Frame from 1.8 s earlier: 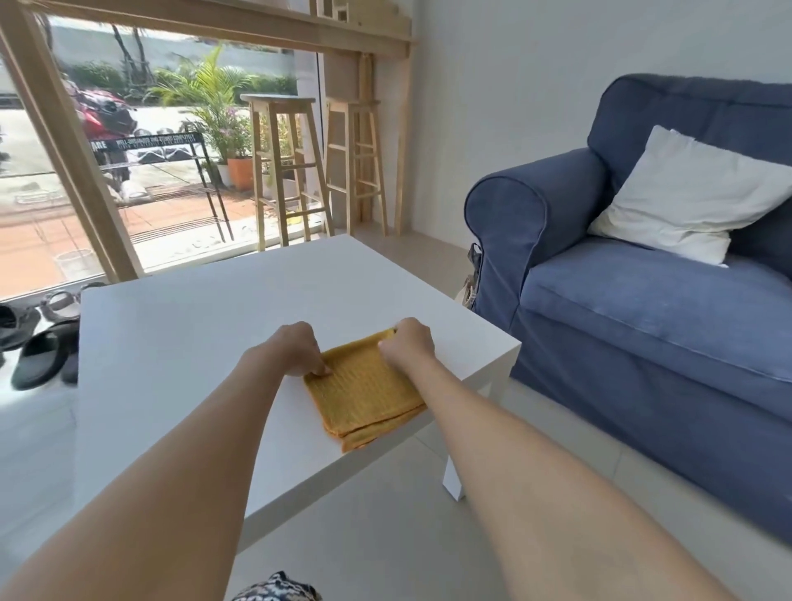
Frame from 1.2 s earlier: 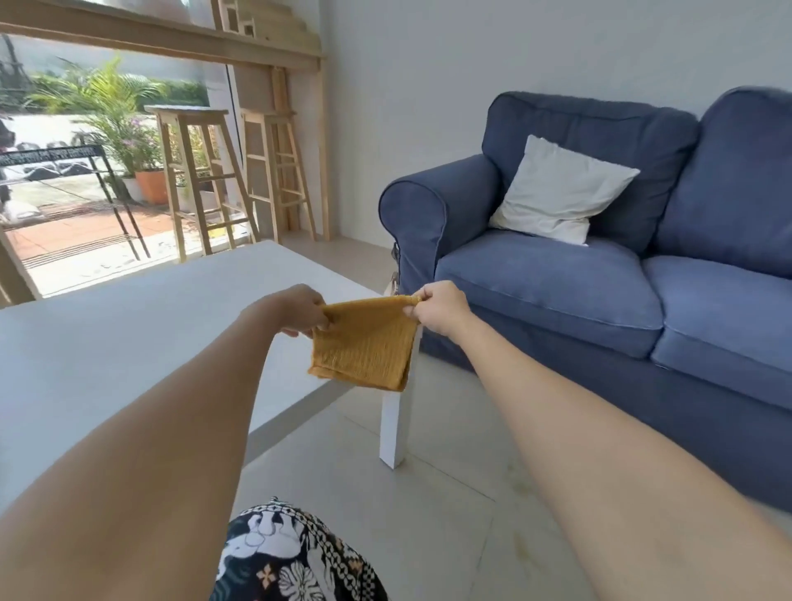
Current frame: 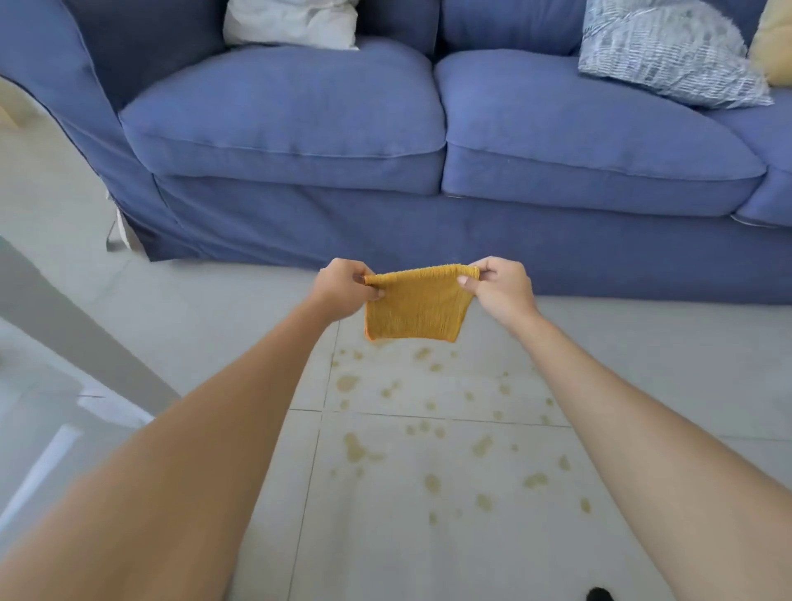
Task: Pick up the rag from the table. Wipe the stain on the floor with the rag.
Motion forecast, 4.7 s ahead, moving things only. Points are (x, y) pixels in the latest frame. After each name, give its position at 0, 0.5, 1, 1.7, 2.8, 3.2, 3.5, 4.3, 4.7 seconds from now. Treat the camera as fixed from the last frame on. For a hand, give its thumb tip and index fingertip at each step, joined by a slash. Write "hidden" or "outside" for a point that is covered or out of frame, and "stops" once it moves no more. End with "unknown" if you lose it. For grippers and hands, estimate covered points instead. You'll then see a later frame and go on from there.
folded yellow rag: (418, 302) (419, 334) (414, 333) (417, 323) (395, 322) (339, 337) (345, 368) (352, 408) (396, 418)
left hand: (382, 294)/(376, 291) (395, 324)/(390, 321) (388, 317)/(384, 311) (324, 320)/(328, 304) (285, 368)/(278, 346) (282, 368)/(280, 347) (282, 369)/(279, 349) (297, 421)/(296, 395) (296, 422)/(295, 396)
right hand: (458, 279)/(462, 276) (444, 315)/(447, 314) (435, 309)/(440, 304) (400, 320)/(403, 301) (368, 323)/(379, 302) (311, 341)/(322, 316) (317, 374)/(324, 345) (321, 416)/(330, 383) (366, 423)/(373, 391)

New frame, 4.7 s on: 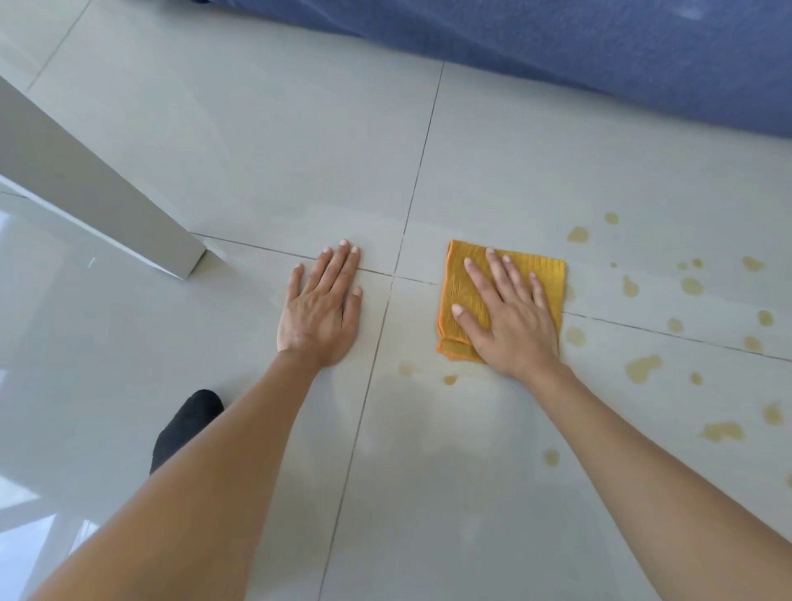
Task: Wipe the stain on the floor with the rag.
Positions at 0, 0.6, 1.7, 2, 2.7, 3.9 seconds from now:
folded yellow rag: (502, 305) (458, 395) (637, 444) (764, 417) (784, 409) (653, 250)
left hand: (352, 288)/(351, 248) (355, 292)/(354, 249) (449, 320)/(442, 279) stops
right hand: (460, 305)/(473, 259) (413, 401)/(427, 347) (590, 446)/(599, 390) (711, 405)/(737, 367) (732, 390)/(762, 357) (606, 239)/(634, 209)

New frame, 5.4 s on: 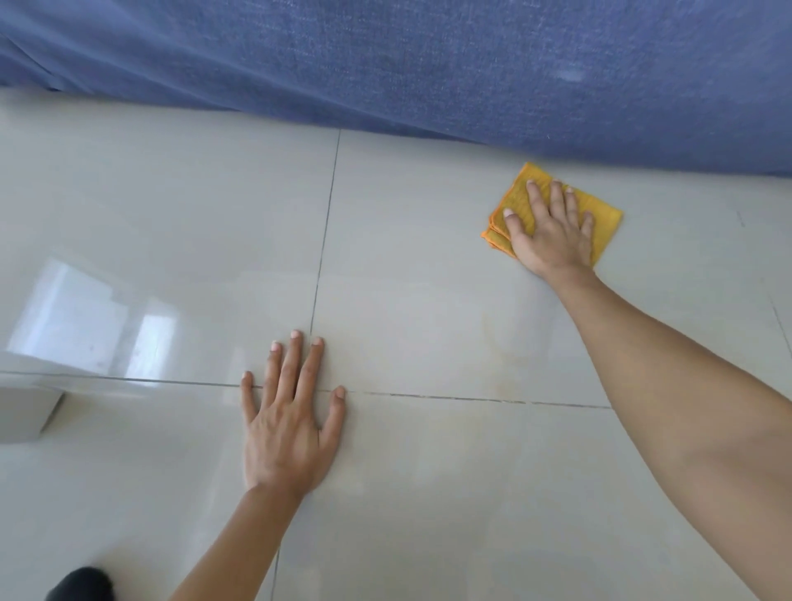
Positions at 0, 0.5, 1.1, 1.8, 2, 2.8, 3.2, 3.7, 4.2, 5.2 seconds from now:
folded yellow rag: (553, 221) (346, 210) (435, 272) (653, 291) (696, 304) (567, 321) (396, 264) (276, 315) (502, 327) (670, 407)
left hand: (336, 390)/(316, 340) (335, 389)/(316, 340) (335, 392)/(315, 342) (354, 435)/(330, 376) (355, 435)/(329, 375) (337, 491)/(310, 424) (342, 490)/(312, 424) (338, 490)/(309, 422) (336, 491)/(308, 423) (315, 595)/(286, 508)
right hand: (508, 213)/(534, 186) (300, 215)/(314, 175) (393, 281)/(395, 236) (607, 291)/(619, 251) (648, 300)/(662, 263) (520, 317)/(545, 279) (345, 267)/(368, 226) (226, 334)/(230, 282) (458, 336)/(464, 287) (621, 385)/(655, 354)

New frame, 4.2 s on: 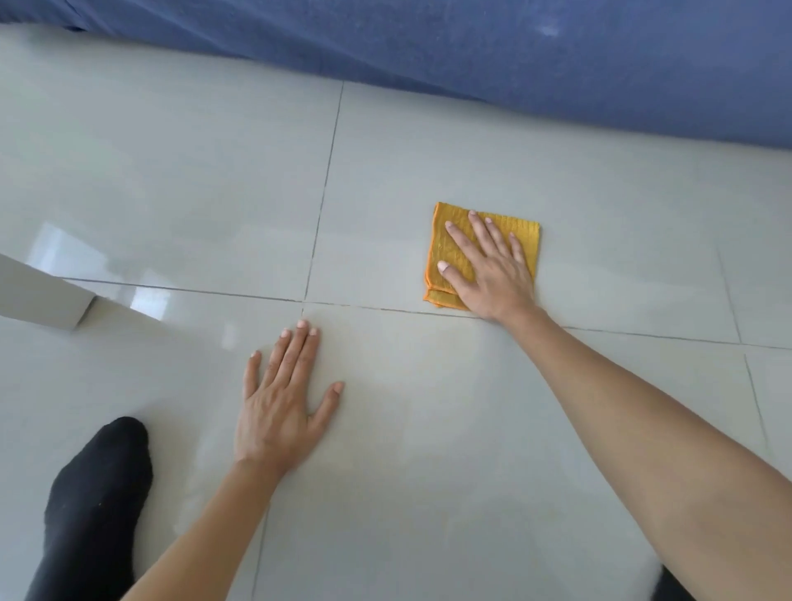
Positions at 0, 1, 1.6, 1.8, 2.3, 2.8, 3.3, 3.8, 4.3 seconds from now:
folded yellow rag: (483, 259) (622, 331) (294, 267) (290, 296) (560, 317) (708, 364) (603, 381) (381, 309) (351, 371)
left hand: (335, 381)/(312, 329) (316, 456)/(292, 395) (317, 448)/(294, 390) (317, 449)/(292, 391) (313, 452)/(288, 390) (316, 451)/(291, 388) (316, 450)/(292, 389) (318, 448)/(291, 388) (298, 492)/(271, 431)
right hand: (444, 265)/(451, 224) (582, 312)/(614, 289) (244, 277)/(261, 232) (247, 315)/(249, 268) (520, 322)/(529, 279) (665, 357)/(688, 324) (557, 370)/(587, 336) (332, 312)/(354, 267) (304, 387)/(312, 333)

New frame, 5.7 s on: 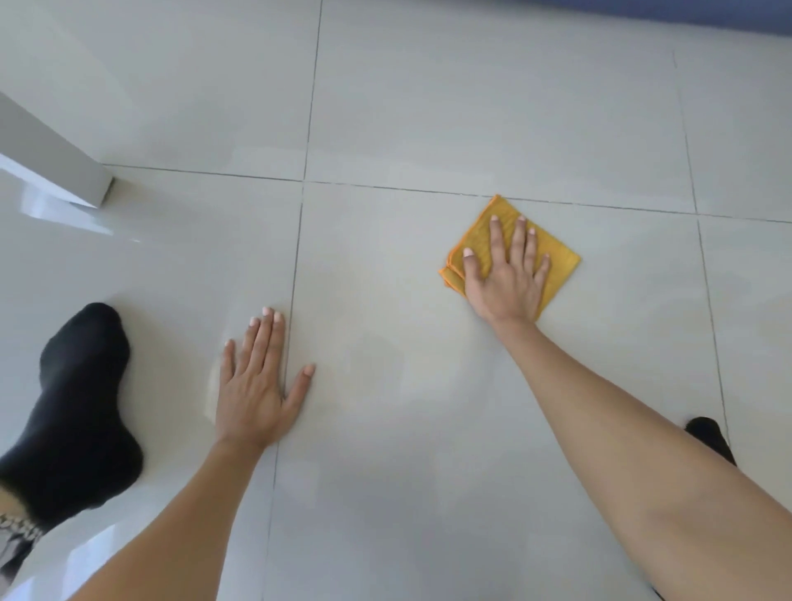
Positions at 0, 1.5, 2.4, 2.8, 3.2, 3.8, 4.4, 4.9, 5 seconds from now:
folded yellow rag: (510, 263) (634, 299) (471, 323) (353, 312) (465, 365) (662, 368) (573, 426) (396, 341) (373, 344)
left hand: (304, 365)/(275, 318) (329, 378)/(289, 327) (306, 400)/(271, 352) (311, 400)/(274, 354) (308, 401)/(271, 352) (307, 400)/(270, 353) (308, 399)/(273, 352) (296, 401)/(272, 354) (277, 408)/(262, 362)
right hand: (470, 254)/(499, 221) (594, 299)/(612, 262) (426, 318)/(455, 281) (309, 328)/(318, 280) (430, 382)/(429, 332) (623, 363)/(646, 329) (535, 410)/(569, 382) (350, 341)/(377, 299) (326, 350)/(347, 304)

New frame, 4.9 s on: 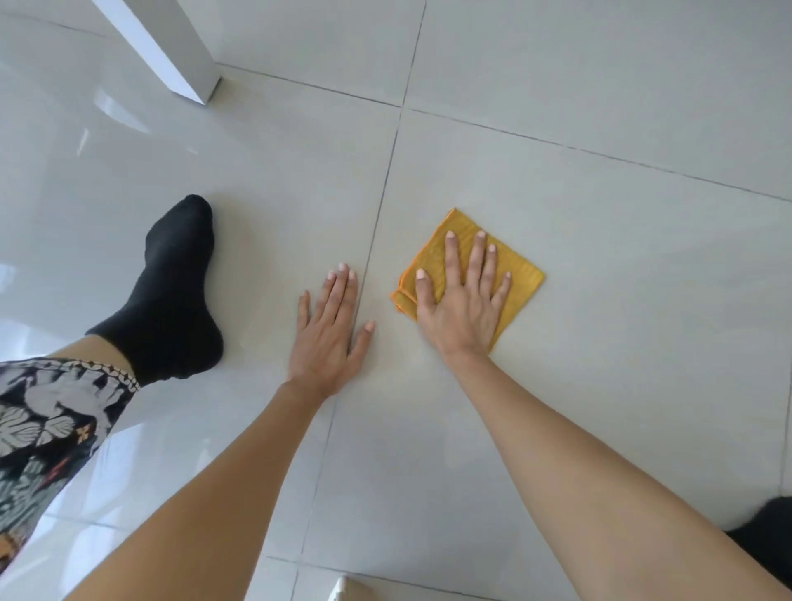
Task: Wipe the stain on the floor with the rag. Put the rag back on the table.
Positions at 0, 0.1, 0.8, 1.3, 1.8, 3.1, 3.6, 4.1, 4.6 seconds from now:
folded yellow rag: (468, 283) (445, 282) (527, 368) (534, 373) (531, 376) (308, 50) hidden hidden hidden
left hand: (366, 322)/(347, 275) (347, 326)/(338, 281) (339, 328)/(331, 283) (395, 324)/(388, 286) (530, 333)/(521, 297) outside unknown
right hand: (424, 276)/(455, 240) (400, 279)/(425, 239) (481, 372)/(501, 327) (530, 363)/(541, 335) (584, 353)/(590, 343) outside unknown

